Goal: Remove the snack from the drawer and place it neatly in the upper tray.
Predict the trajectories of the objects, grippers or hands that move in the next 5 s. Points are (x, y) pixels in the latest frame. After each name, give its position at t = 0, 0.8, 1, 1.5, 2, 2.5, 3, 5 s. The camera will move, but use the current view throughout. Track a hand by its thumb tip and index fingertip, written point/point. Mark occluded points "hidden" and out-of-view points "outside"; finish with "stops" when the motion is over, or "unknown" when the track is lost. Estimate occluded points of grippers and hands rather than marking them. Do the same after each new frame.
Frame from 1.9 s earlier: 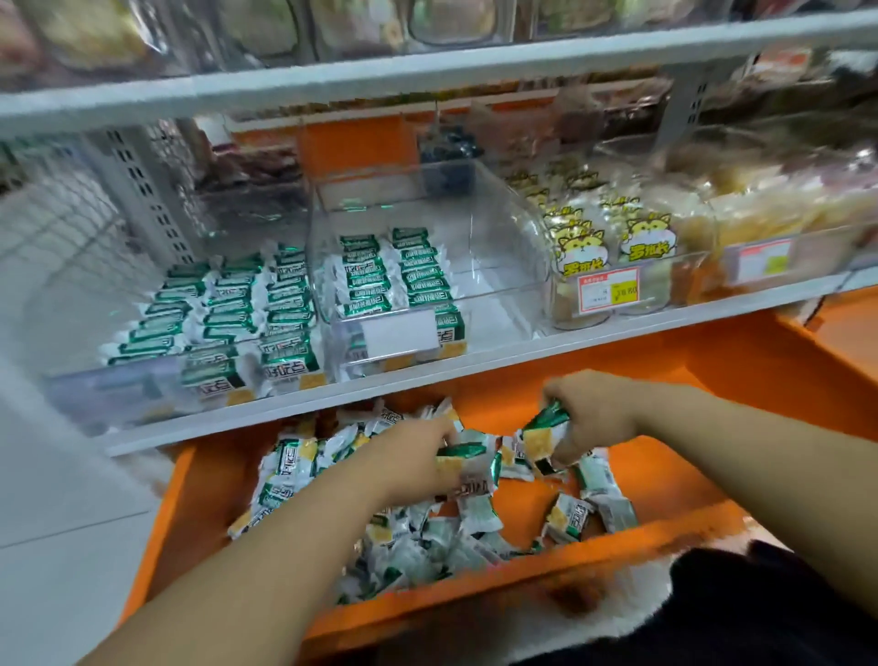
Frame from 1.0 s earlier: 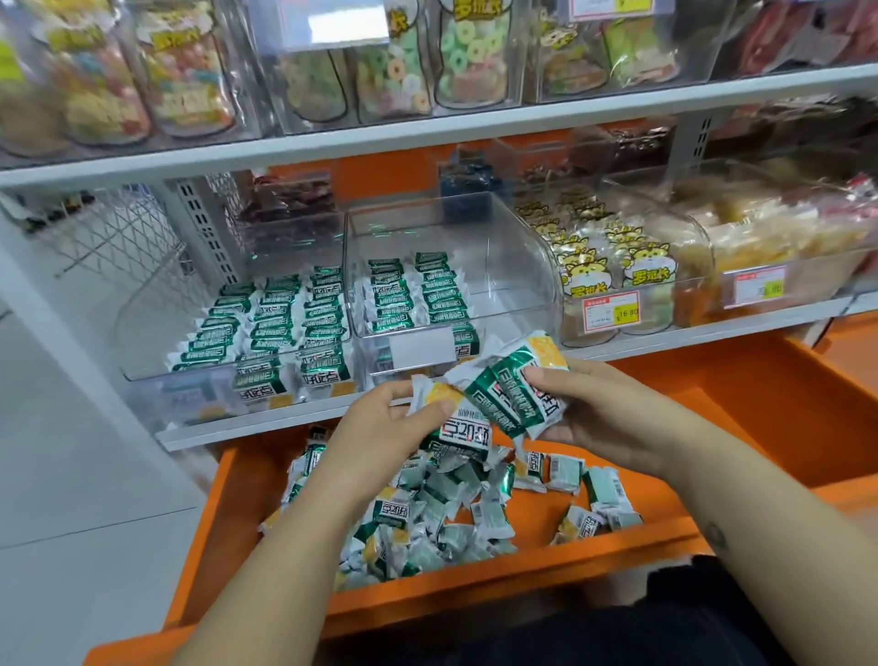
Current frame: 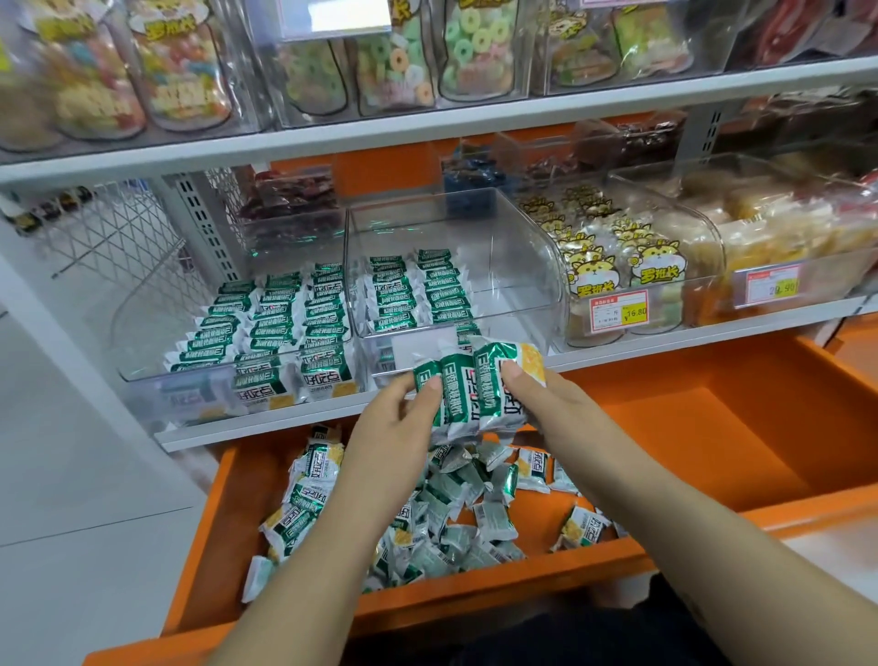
bunch of green-and-white snack packets: (475, 386) (460, 386) (450, 375) (466, 256) (479, 236) (481, 245) (482, 269) (479, 272)
left hand: (439, 366)/(433, 363) (473, 381)/(456, 371) (479, 375)/(455, 357) (499, 256)/(431, 209) (500, 239)/(472, 203) (493, 261)/(489, 219) (494, 276)/(490, 232) (391, 477)/(407, 470)
right hand: (501, 357)/(477, 368) (491, 367)/(462, 372) (479, 361)/(449, 347) (507, 254)/(500, 229) (532, 213)/(521, 202) (534, 215)/(523, 212) (532, 217)/(521, 215) (514, 515)/(492, 504)

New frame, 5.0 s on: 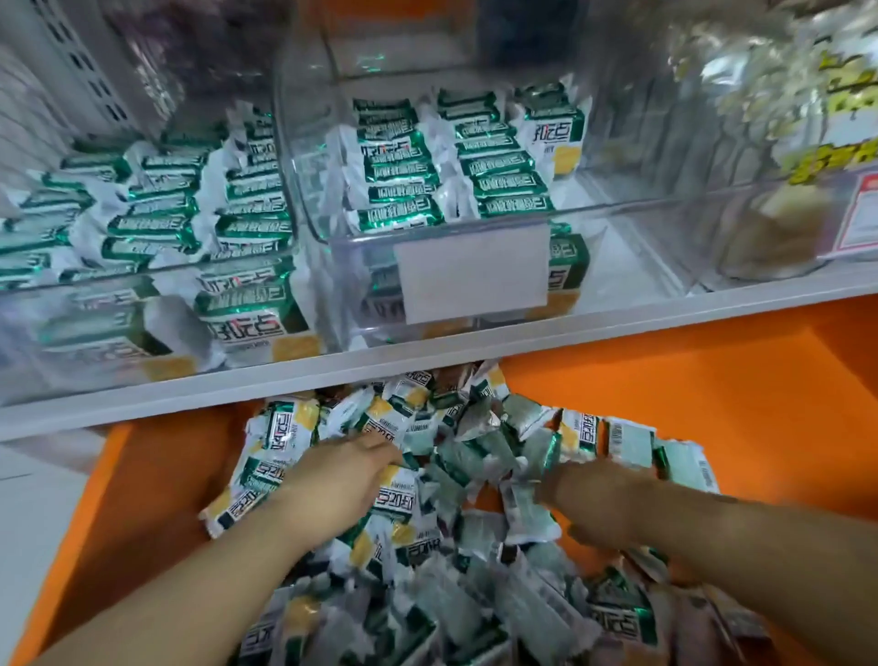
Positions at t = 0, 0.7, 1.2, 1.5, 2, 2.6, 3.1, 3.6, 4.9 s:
bunch of green-and-white snack packets: (398, 492) (399, 493) (458, 483) (461, 468) (470, 489) (450, 485) (448, 485) (448, 477) hidden
left hand: (388, 461)/(411, 447) (393, 497)/(409, 438) (395, 490)/(410, 425) (428, 480)/(426, 449) (477, 454)/(463, 445) (462, 493)/(426, 422) (458, 488)/(419, 420) (457, 478)/(415, 415) (862, 637)/(490, 360)
right hand: (562, 512)/(527, 490) (527, 505)/(517, 489) (511, 478)/(504, 442) (493, 471)/(489, 444) (485, 502)/(487, 476) (561, 473)/(561, 420) (585, 499)/(561, 435) (587, 515)/(580, 451) unknown

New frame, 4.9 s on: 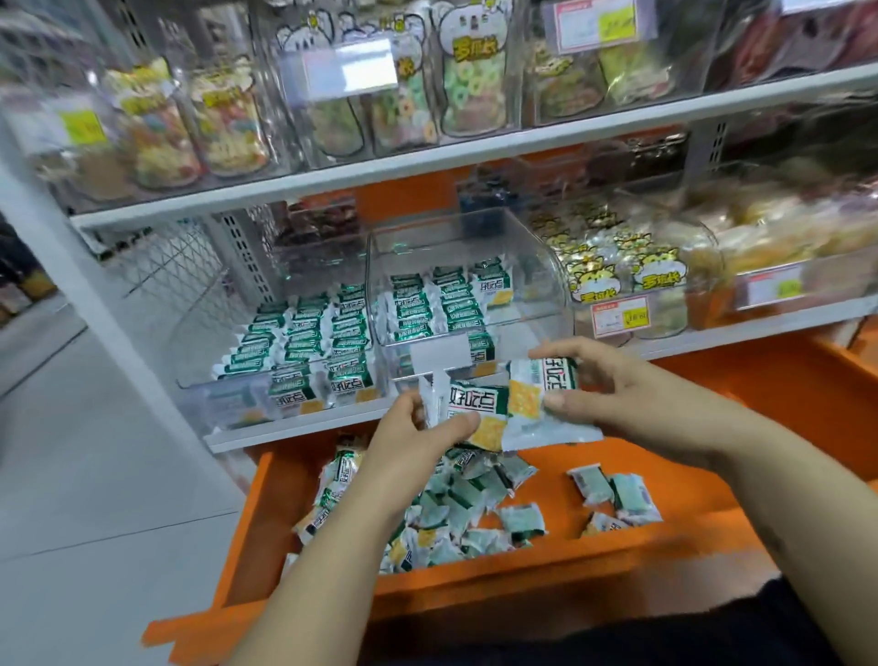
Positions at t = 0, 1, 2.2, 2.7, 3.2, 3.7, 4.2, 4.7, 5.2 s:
bunch of green-and-white snack packets: (508, 405) (487, 400) (517, 364) (530, 312) (513, 246) (508, 282) (510, 294) (515, 300) (516, 300)
left hand: (481, 401)/(434, 375) (459, 396)/(462, 378) (526, 414)/(524, 348) (539, 349)/(542, 277) (522, 264)/(500, 228) (512, 304)/(503, 268) (514, 312)/(509, 262) (511, 300)/(512, 278) (518, 311)/(509, 288)
right hand: (543, 401)/(517, 354) (505, 395)/(483, 346) (510, 397)/(521, 325) (515, 331)/(535, 278) (569, 298)/(559, 278) (567, 293)/(561, 272) (566, 292)/(560, 271) (561, 291)/(558, 270) (556, 300)/(558, 269)

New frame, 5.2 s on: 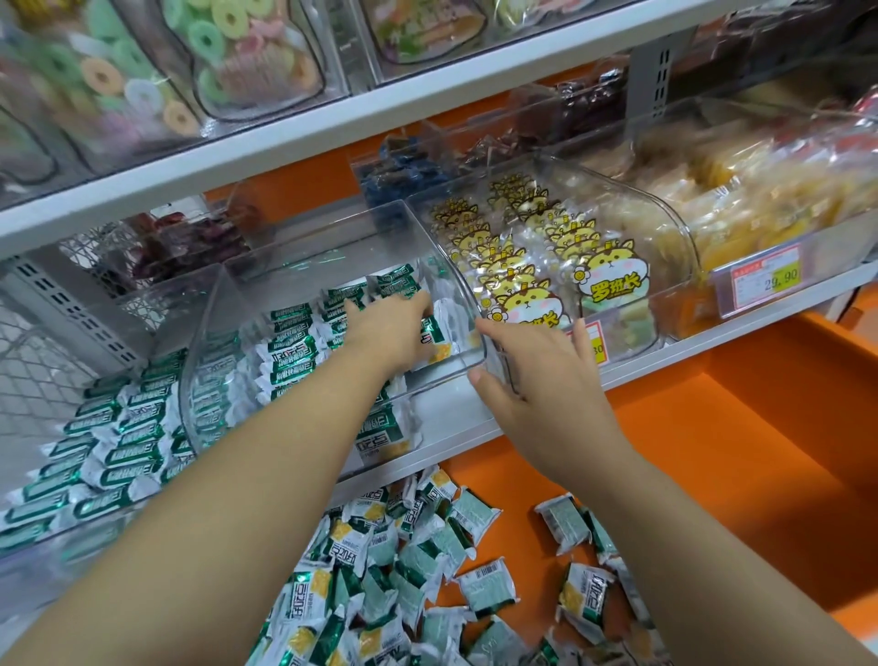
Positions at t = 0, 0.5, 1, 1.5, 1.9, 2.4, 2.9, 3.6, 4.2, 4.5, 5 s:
bunch of green-and-white snack packets: hidden hidden hidden hidden hidden hidden hidden hidden (457, 639) (388, 613) outside
left hand: (438, 344)/(423, 312) (426, 336)/(413, 307) (433, 340)/(413, 318) (418, 339)/(409, 313) (414, 348)/(420, 319) (424, 327)/(405, 323) (315, 443)/(330, 431) (318, 641)/(340, 612) outside/(383, 622) (372, 646)/(383, 571) (264, 647)/(259, 597)
right hand: (468, 357)/(468, 303) (478, 404)/(464, 372) (472, 397)/(464, 371) (469, 394)/(464, 369) (469, 396)/(465, 372) (470, 400)/(465, 371) (406, 446)/(390, 440) outside/(433, 630) (453, 665)/(434, 584) (396, 649)/(378, 581) outside/(255, 505)

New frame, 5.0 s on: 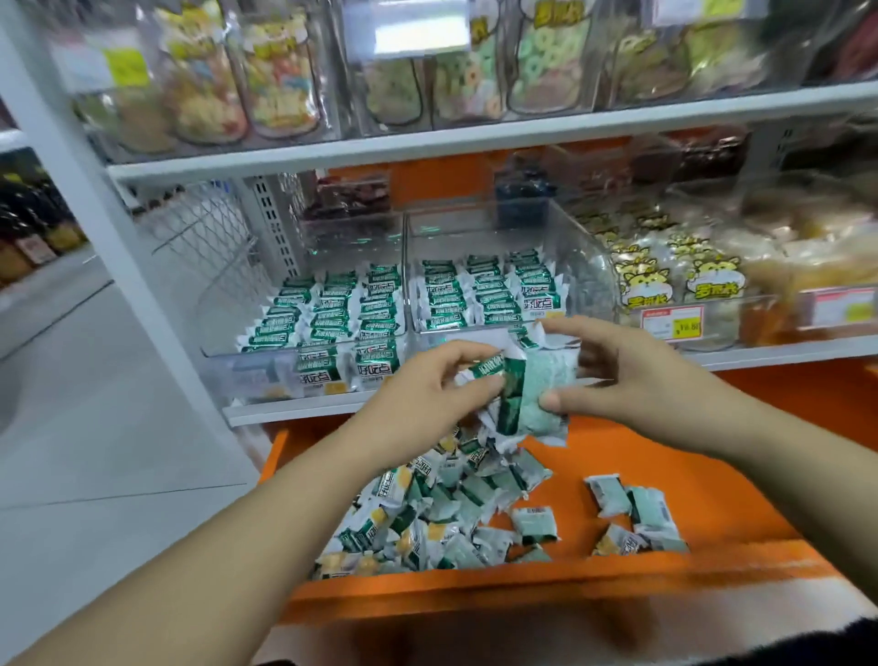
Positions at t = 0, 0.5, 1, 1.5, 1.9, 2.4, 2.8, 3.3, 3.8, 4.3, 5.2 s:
bunch of green-and-white snack packets: (519, 387) (532, 380) (494, 400) (491, 411) (495, 422) (510, 399) (554, 358) (562, 261) (560, 294) (558, 316) (560, 314)
left hand: (520, 376)/(518, 355) (484, 361)/(480, 342) (463, 375)/(466, 369) (467, 379)/(480, 398) (507, 376)/(489, 368) (525, 441)/(499, 370) (576, 394)/(568, 318) (563, 280)/(549, 243) (558, 308)/(541, 269) (555, 328)/(555, 281) (569, 335)/(550, 291)
right hand: (542, 402)/(523, 310) (577, 399)/(613, 369) (507, 447)/(525, 420) (525, 445)/(517, 415) (506, 458)/(492, 411) (534, 453)/(516, 367) (563, 402)/(555, 326) (636, 327)/(660, 281) (635, 329)/(642, 291) (636, 333)/(639, 293) (632, 334)/(634, 295)

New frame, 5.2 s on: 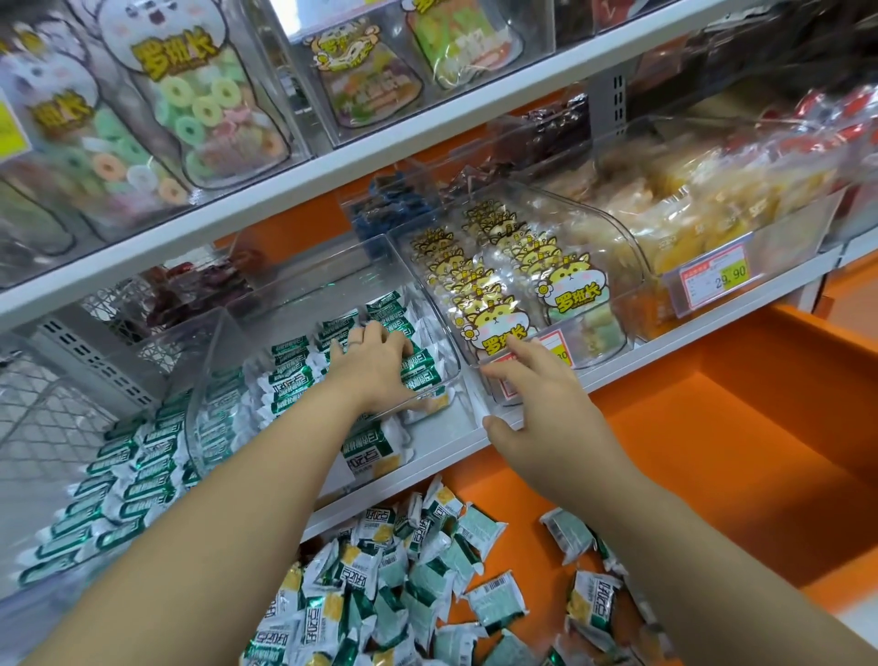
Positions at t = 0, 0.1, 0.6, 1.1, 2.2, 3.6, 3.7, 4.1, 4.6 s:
bunch of green-and-white snack packets: hidden hidden hidden (312, 616) (343, 627) (309, 569) (310, 563) (300, 560) (269, 555)
left hand: (439, 399)/(411, 346) (440, 391)/(413, 339) (313, 543)/(331, 532) (305, 616)/(314, 576) (340, 652)/(357, 571) (279, 606)/(246, 527) (281, 594)/(235, 522) (291, 580)/(252, 506) (252, 572)/(231, 471)
right hand: (481, 404)/(475, 348) (484, 401)/(471, 354) (414, 547)/(402, 543) (455, 591)/(449, 588) (425, 586)/(419, 581) (308, 579)/(296, 539) (304, 573)/(307, 539) (311, 545)/(330, 480) (334, 510)/(335, 520)

